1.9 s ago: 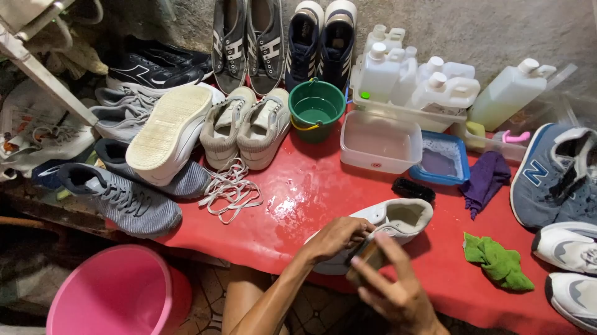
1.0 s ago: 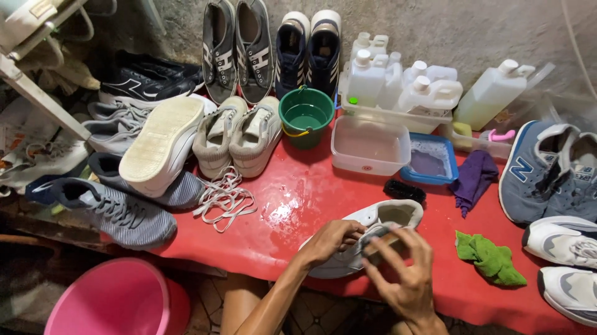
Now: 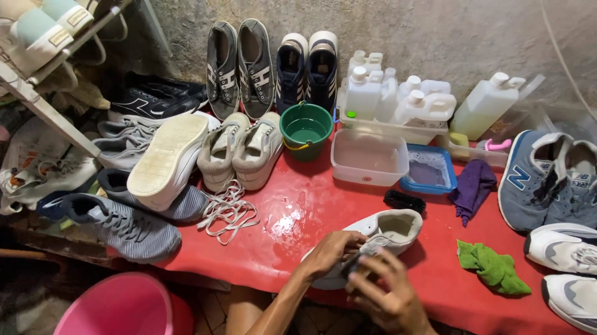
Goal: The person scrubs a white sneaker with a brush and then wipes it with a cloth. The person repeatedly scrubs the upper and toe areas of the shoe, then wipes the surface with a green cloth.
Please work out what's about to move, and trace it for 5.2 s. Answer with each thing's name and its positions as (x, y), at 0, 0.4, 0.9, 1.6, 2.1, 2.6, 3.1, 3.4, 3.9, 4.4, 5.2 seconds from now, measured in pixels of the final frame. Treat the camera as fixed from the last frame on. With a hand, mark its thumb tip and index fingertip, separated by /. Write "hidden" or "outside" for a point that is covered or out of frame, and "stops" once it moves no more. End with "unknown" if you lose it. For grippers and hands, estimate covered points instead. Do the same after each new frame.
wooden scrub brush: (362, 263) (374, 255) (383, 245) (364, 264) (356, 270) (360, 273) (394, 274) (390, 254) (372, 259) (368, 257) (364, 261)
left hand: (353, 233)/(370, 242) (356, 234)/(370, 243) (355, 230)/(373, 239) (354, 233)/(372, 242) (352, 231)/(372, 241) (353, 231)/(372, 240) (316, 230)/(325, 225) (361, 238)/(363, 247) (359, 228)/(372, 243) stops
right hand: (355, 297)/(354, 277) (361, 280)/(369, 258) (373, 269)/(379, 250) (359, 284)/(356, 262) (345, 290)/(343, 276) (351, 291)/(347, 275) (377, 288)/(385, 270) (373, 266)/(385, 250) (365, 279)/(362, 261) (358, 287)/(357, 266) (347, 276)/(348, 269)

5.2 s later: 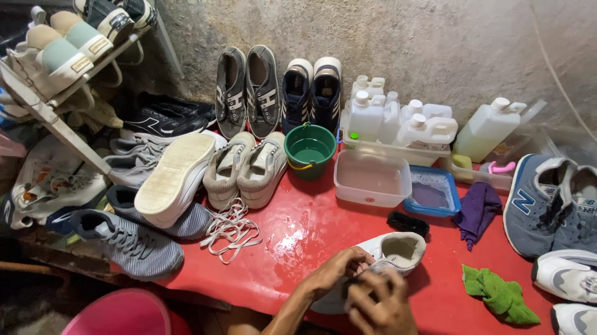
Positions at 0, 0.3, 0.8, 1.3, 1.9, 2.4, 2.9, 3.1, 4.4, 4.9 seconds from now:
wooden scrub brush: (366, 287) (377, 277) (380, 275) (379, 273) (395, 271) stops
right hand: (348, 302)/(349, 294) (357, 291)/(362, 277) (369, 295)/(367, 277) (367, 282)/(364, 276) (378, 268)/(387, 257) (382, 268)/(390, 255) (380, 269)/(389, 256) (375, 272)/(381, 259) (380, 266)/(392, 256) (378, 269)/(390, 259)

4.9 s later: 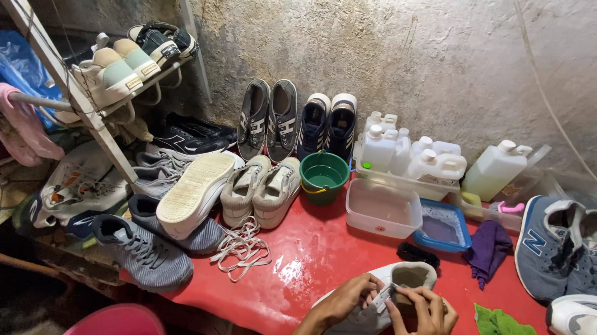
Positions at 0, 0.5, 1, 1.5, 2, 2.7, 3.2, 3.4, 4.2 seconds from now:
wooden scrub brush: (406, 301) (407, 298) (401, 298) (395, 302) (385, 305) (383, 306) (383, 306) (393, 302) (392, 306)
right hand: (389, 298)/(401, 289) (388, 293)/(405, 283) (383, 296)/(396, 283) (378, 302)/(392, 286) (369, 307)/(378, 293) (369, 312)/(376, 297) (369, 311)/(379, 297) (378, 301)/(392, 289) (376, 310)/(387, 297)

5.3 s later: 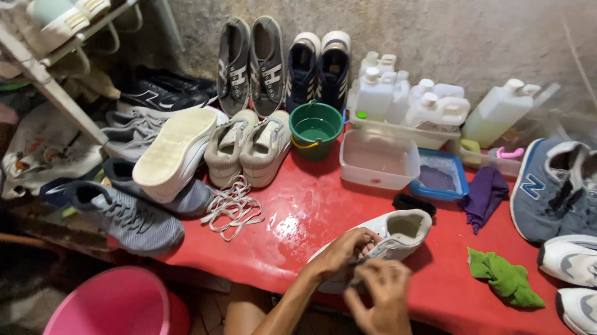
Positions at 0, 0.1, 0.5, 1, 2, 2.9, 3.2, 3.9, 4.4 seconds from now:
wooden scrub brush: (365, 282) (355, 283) (364, 278) (370, 279) (368, 271) (391, 250) (404, 240) (387, 250) (360, 272)
right hand: (349, 289)/(356, 272) (340, 294)/(350, 277) (351, 282)/(359, 268) (355, 279)/(365, 268) (355, 283)/(356, 273) (374, 260)/(377, 242) (381, 249)/(389, 234) (368, 261)/(373, 245) (345, 290)/(349, 273)

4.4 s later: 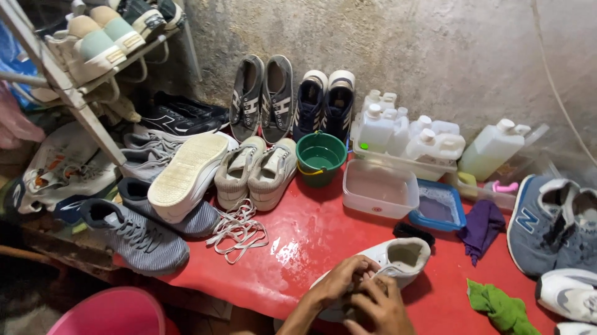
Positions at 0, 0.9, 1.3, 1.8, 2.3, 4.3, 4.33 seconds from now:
wooden scrub brush: (362, 300) (385, 301) (376, 311) (406, 297) (386, 306) (384, 301) (381, 304)
left hand: (363, 260)/(378, 269) (364, 262)/(380, 273) (365, 265)/(382, 273) (366, 266)/(382, 273) (364, 266)/(381, 273) (434, 315)/(434, 310) (419, 305)/(421, 300)
right hand: (347, 318)/(350, 300) (362, 302)/(371, 289) (355, 319)/(363, 302) (380, 293)/(392, 281) (361, 309)/(369, 296) (361, 305)/(373, 292) (361, 304)/(373, 291)

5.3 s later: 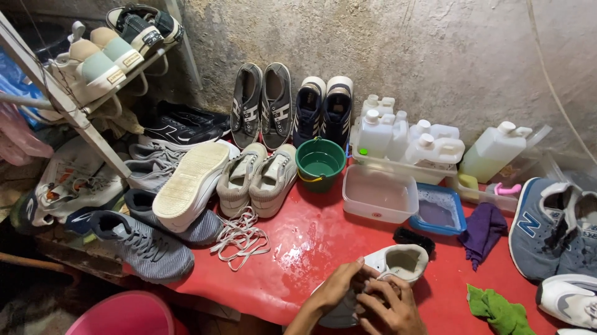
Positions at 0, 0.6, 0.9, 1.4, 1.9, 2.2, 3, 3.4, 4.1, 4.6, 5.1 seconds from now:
wooden scrub brush: (371, 299) (452, 275) (453, 285) stops
green cloth: (498, 311) (498, 311) (498, 311) (512, 315) (396, 272) (381, 280) (366, 298) (393, 294) (368, 313) (371, 289) (364, 295)
left hand: (362, 258)/(379, 278) (358, 261)/(377, 276) (372, 275)/(379, 275) (374, 278)/(380, 279) (365, 263)/(369, 284) (365, 259)/(372, 283) (363, 258)/(373, 280) (363, 259)/(374, 278) (363, 260)/(376, 283) (365, 260)/(372, 288) (362, 258)/(376, 280)
right hand: (358, 312)/(360, 296) (430, 271)/(444, 264) (462, 280)/(477, 273) (521, 316)/(526, 315) (385, 287)/(393, 269) (400, 313)/(374, 289) (378, 318)/(362, 306) (403, 313)/(386, 302) outside/(353, 325) (365, 322)/(366, 300) (360, 311)/(358, 309)

